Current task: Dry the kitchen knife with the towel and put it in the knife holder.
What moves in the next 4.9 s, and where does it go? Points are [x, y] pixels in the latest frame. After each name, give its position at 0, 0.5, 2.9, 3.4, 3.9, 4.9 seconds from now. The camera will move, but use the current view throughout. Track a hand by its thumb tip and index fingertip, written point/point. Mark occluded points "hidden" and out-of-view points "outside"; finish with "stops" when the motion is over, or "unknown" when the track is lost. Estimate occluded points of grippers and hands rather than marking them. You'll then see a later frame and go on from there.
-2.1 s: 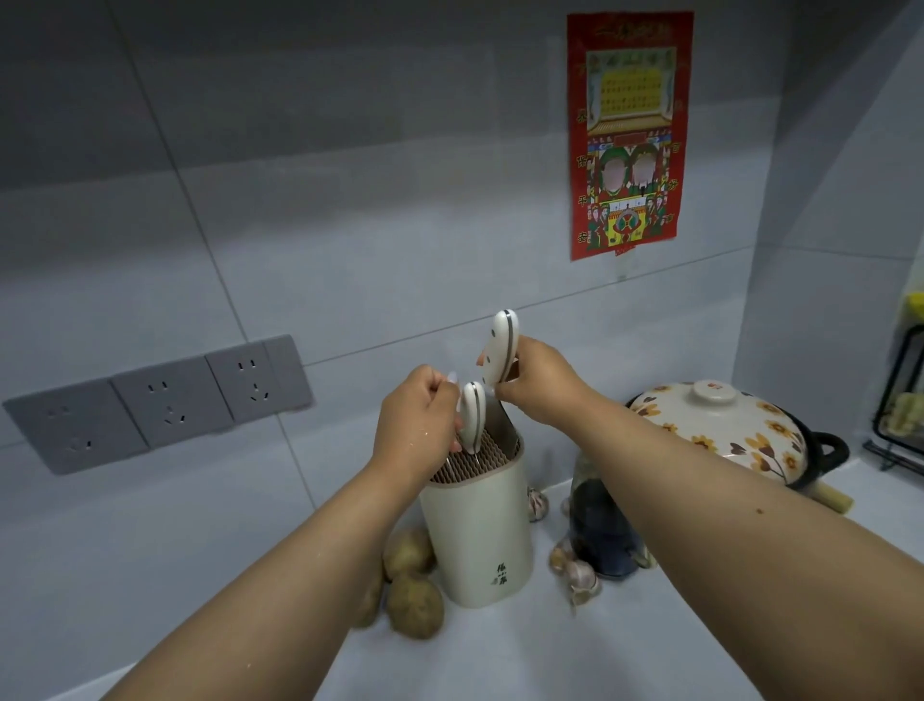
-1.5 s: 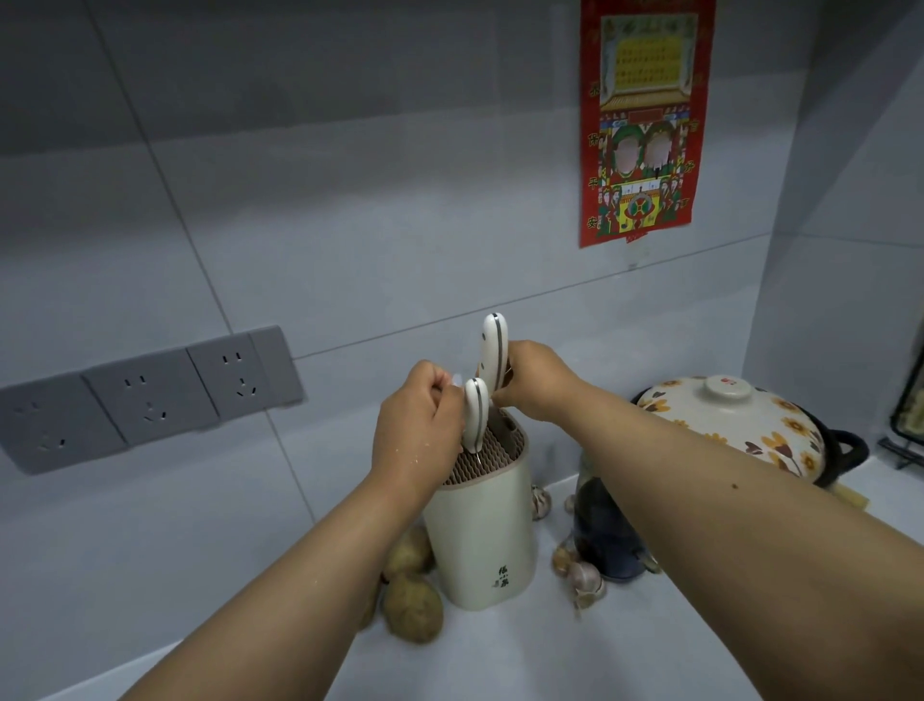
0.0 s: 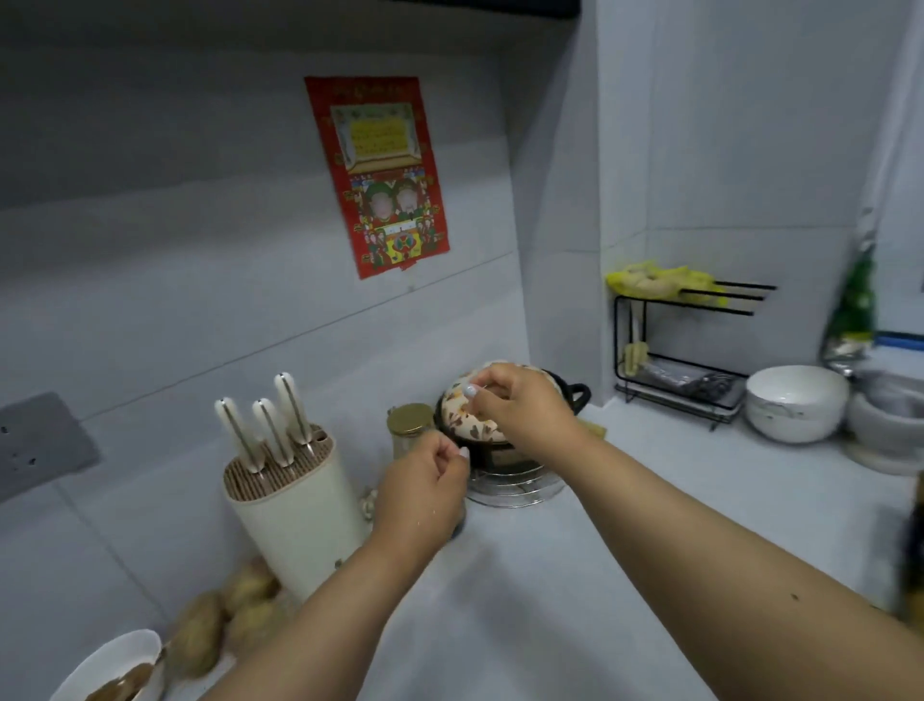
left hand: [462, 447]/[458, 466] [809, 507]/[816, 523] outside outside outside outside
right hand: [462, 385]/[464, 394] [822, 423]/[814, 444] outside outside outside outside

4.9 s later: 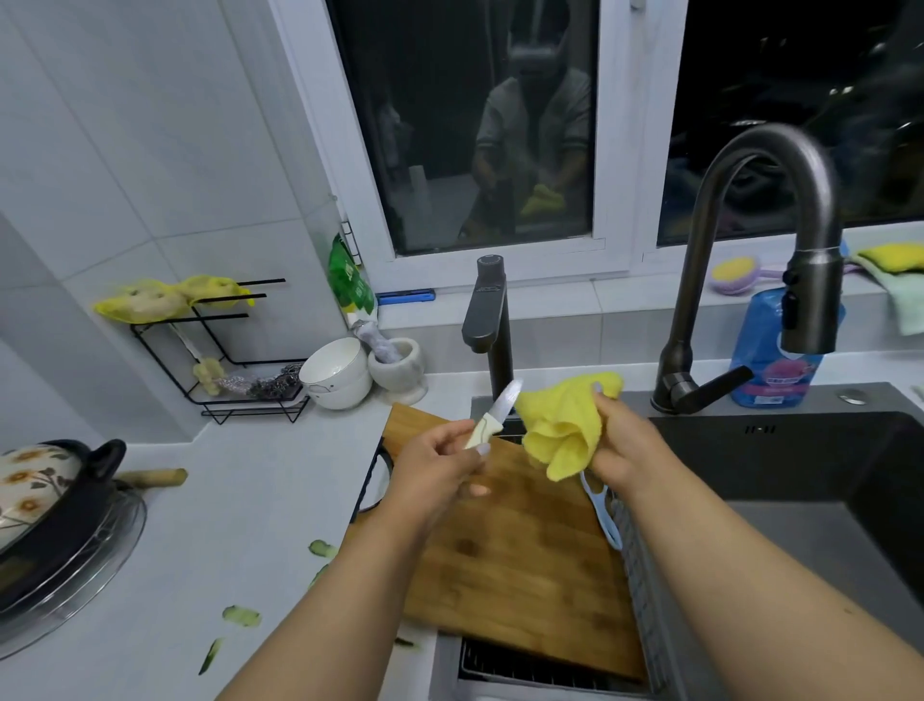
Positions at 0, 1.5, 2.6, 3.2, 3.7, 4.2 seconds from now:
small cream-handled paring knife: [487, 426] [116, 493] outside outside stops
yellow towel: [564, 423] [477, 512] stops
left hand: [485, 445]/[482, 426] [117, 478]/[153, 487] outside outside outside outside/[5, 565]
right hand: [589, 387]/[574, 393] [150, 497]/[147, 483] outside outside outside [56, 516]/[56, 525]

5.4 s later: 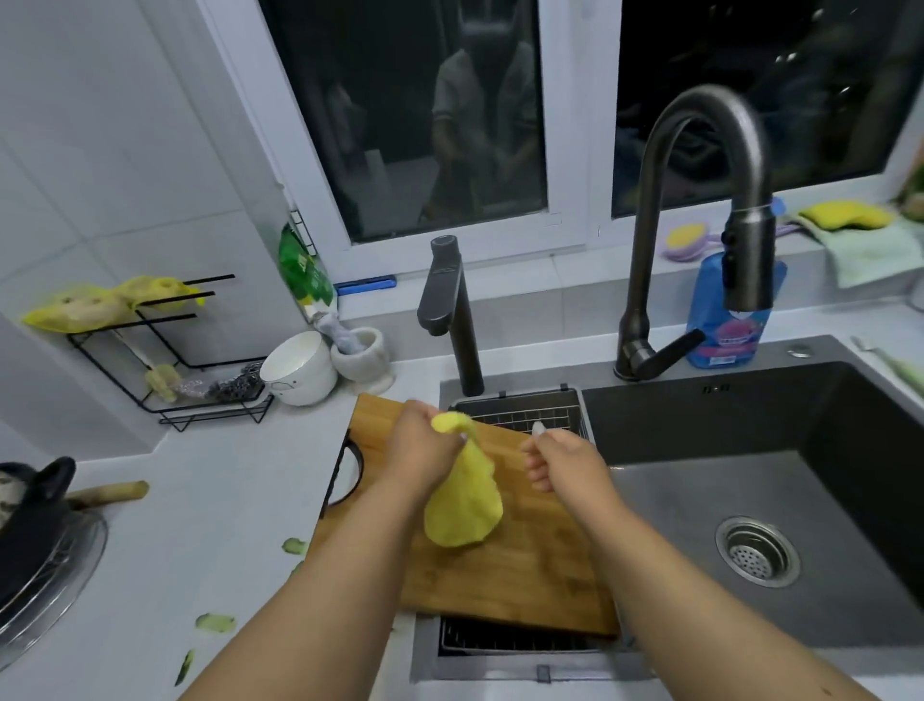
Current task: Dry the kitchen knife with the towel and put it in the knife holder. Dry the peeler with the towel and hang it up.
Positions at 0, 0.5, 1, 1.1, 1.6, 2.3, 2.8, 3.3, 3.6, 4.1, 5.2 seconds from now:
yellow towel: [462, 491] [616, 436] [657, 429] [661, 425] [654, 428] [535, 453] [546, 403] [455, 431] [481, 466] [492, 420] [427, 492]
light blue peeler: [570, 481] [570, 481] [576, 473] [583, 466] [585, 474] [522, 431] [411, 400] [425, 426] [423, 394] [461, 420] [305, 422]
left hand: [463, 429]/[444, 421] [525, 423]/[528, 426] [570, 451]/[580, 463] [573, 457]/[583, 461] [579, 471]/[579, 481] [503, 421]/[502, 442] [381, 407]/[396, 426] [407, 394]/[425, 433] [400, 402]/[423, 426] [470, 432]/[496, 425] [285, 432]/[295, 427]
right hand: [535, 429]/[519, 450] [688, 390]/[622, 385] [729, 380]/[666, 375] [732, 380]/[671, 373] [715, 381]/[662, 375] [538, 395]/[531, 396] [568, 354]/[548, 355] [447, 418]/[456, 441] [501, 401]/[482, 403] [483, 401]/[472, 394] [369, 433]/[379, 410]

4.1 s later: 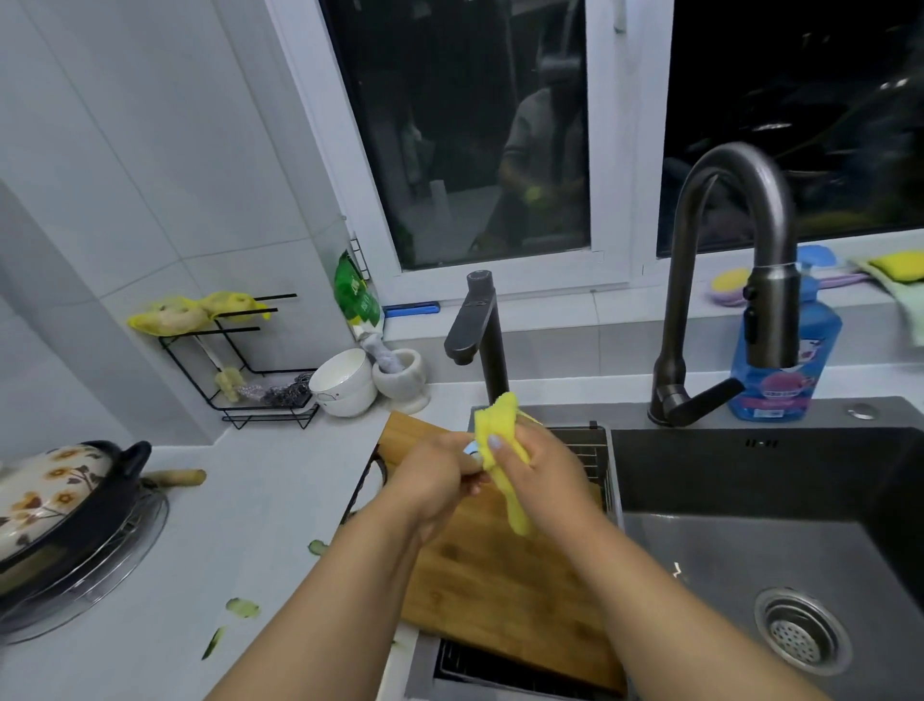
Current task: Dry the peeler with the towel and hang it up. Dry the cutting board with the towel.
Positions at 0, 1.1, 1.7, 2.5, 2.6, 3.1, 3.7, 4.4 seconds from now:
yellow towel: [501, 451] [456, 516] stops
light blue peeler: [472, 448] [334, 435] [265, 386] [265, 351] [251, 354] [213, 354] stops
wooden cutting board: [491, 556] [491, 556] [491, 556] [491, 556] [491, 556] [491, 556] [491, 556] [440, 536]
left hand: [479, 461]/[505, 457] [316, 441]/[326, 438] [258, 382]/[258, 376] [257, 341]/[256, 346] [245, 343]/[244, 349] [207, 348]/[203, 355] [307, 409]/[308, 425] [370, 448]/[378, 487]
right hand: [492, 432]/[485, 424] [389, 451]/[402, 430] [271, 400]/[274, 391] [262, 359]/[273, 358] [260, 361]/[274, 355] [258, 370]/[266, 363] [311, 366]/[312, 366] [478, 465]/[478, 482]

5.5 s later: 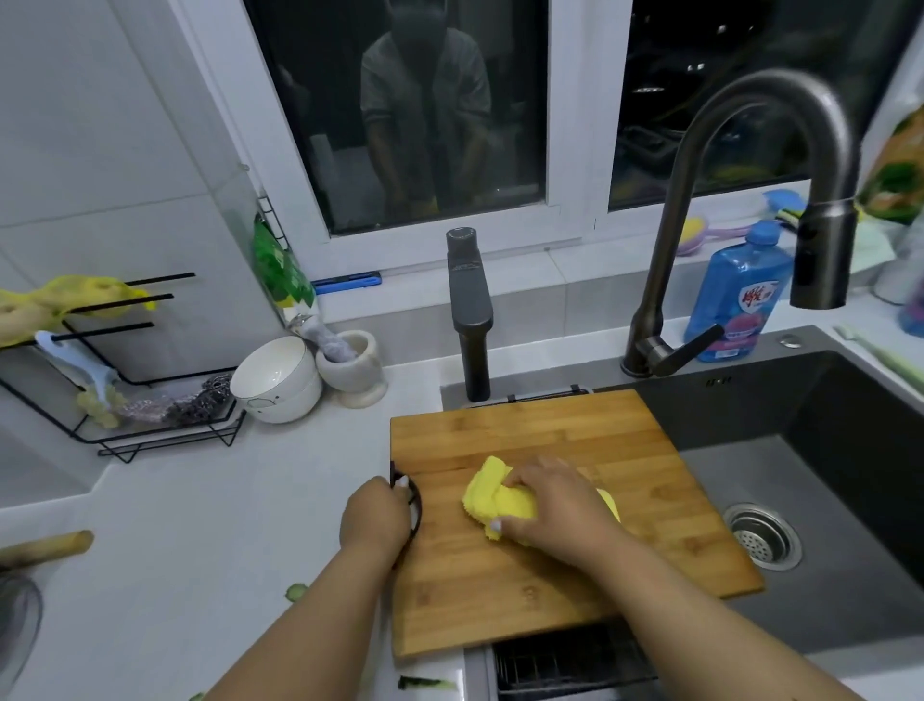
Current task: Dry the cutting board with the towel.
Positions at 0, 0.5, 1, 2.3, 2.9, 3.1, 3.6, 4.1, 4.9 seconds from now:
yellow towel: [508, 500] [566, 471] [599, 445] [484, 488] [627, 484] [499, 553] [661, 496] [489, 478] [652, 450]
left hand: [397, 472]/[393, 504] [397, 499]/[400, 521] [421, 489]/[402, 470] [417, 481]/[400, 495] [415, 489]/[404, 476] [409, 491]/[402, 480] [416, 490]/[404, 480] [416, 492]/[408, 481] [395, 500]/[392, 529]
right hand: [490, 520]/[501, 476] [584, 419]/[572, 430] [548, 455]/[564, 427] [466, 530]/[459, 496] [588, 522]/[597, 496] [474, 643]/[474, 603] [659, 550]/[660, 519] [468, 500]/[470, 471] [668, 441]/[679, 452]

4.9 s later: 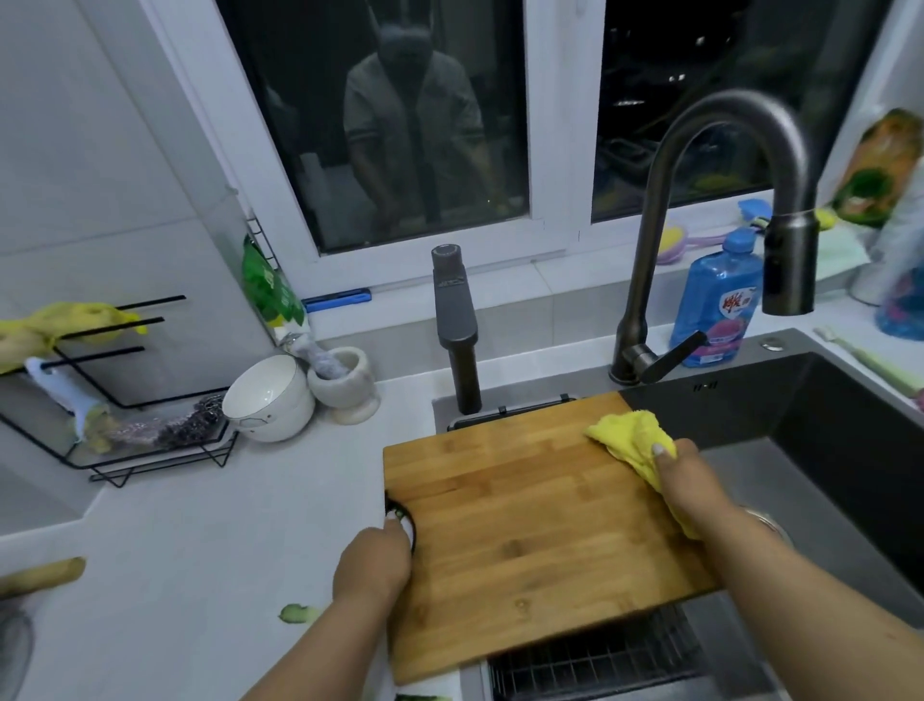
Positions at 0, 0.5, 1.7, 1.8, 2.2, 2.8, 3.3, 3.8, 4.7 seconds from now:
yellow towel: [642, 455] [652, 454] [683, 431] [687, 431] [739, 454] [745, 486] [713, 507] [636, 424] [421, 475]
wooden cutting board: [534, 528] [532, 523] [493, 481] [491, 470] [542, 456] [552, 520] [542, 537] [542, 540] [550, 526]
left hand: [388, 514]/[386, 543] [348, 495]/[364, 519] [262, 491]/[286, 500] [282, 486]/[288, 502] [351, 500]/[365, 472] [381, 528]/[367, 487] [385, 553]/[390, 503] [390, 542]/[383, 502] [398, 518]/[362, 501]
right hand: [657, 446]/[668, 456] [674, 430]/[676, 442] [744, 369]/[676, 384] [751, 367]/[686, 381] [780, 361]/[724, 365] [710, 424]/[701, 451] [682, 454]/[670, 471] [624, 363]/[640, 363] [403, 498]/[386, 471]

